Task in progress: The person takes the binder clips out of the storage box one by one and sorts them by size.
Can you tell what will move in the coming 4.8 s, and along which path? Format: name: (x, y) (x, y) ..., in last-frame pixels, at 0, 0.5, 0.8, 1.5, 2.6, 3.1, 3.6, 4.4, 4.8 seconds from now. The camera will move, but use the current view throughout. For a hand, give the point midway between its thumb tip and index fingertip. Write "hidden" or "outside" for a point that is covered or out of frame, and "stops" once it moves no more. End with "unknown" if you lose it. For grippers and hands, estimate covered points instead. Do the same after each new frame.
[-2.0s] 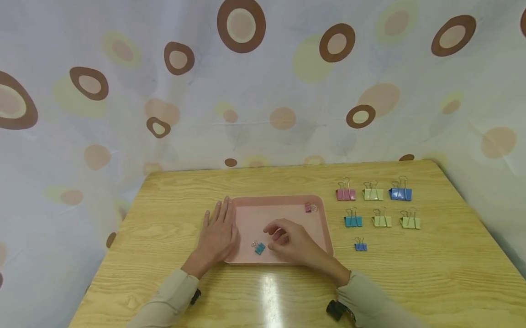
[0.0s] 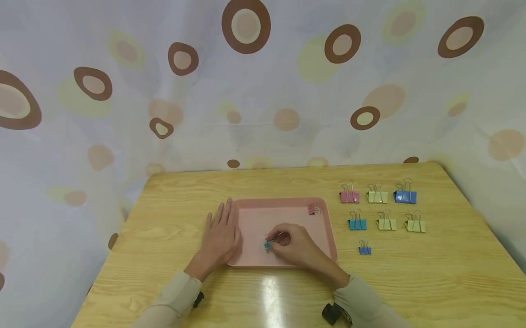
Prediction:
small teal binder clip: (268, 245) (283, 241) (291, 242) (320, 244) (378, 247) (391, 249) (393, 251) stops
right hand: (276, 241) (290, 238) (299, 239) (327, 240) (384, 243) (396, 243) (396, 246) (389, 235) (366, 232)

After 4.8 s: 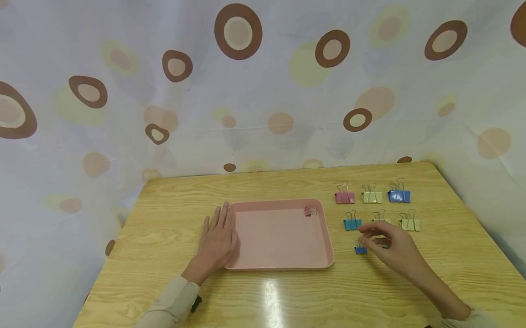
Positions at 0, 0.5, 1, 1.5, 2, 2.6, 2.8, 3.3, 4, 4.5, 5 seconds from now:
small pink binder clip: (308, 211) (308, 211) (308, 211) (308, 211) (308, 212) (308, 214) (307, 215) (313, 216) (325, 228) (329, 229) (338, 233)
right hand: (361, 232) (330, 223) (318, 216) (314, 210) (310, 213) (310, 216) (309, 217) (315, 217) (328, 226) (333, 225) (342, 228)

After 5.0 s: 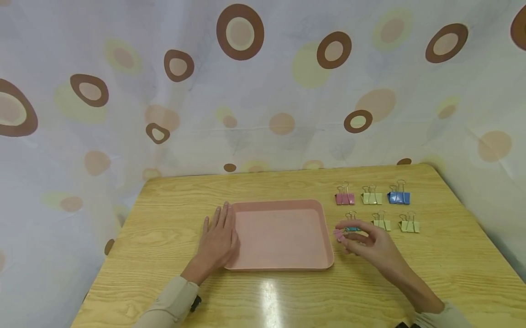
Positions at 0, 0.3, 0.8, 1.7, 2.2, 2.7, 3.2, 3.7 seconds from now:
small pink binder clip: (339, 234) (346, 236) (357, 237) (384, 237) (397, 236) (411, 236) (413, 246) (417, 252)
right hand: (342, 229) (348, 230) (361, 229) (384, 232) (399, 230) (414, 231) (416, 240) (419, 246)

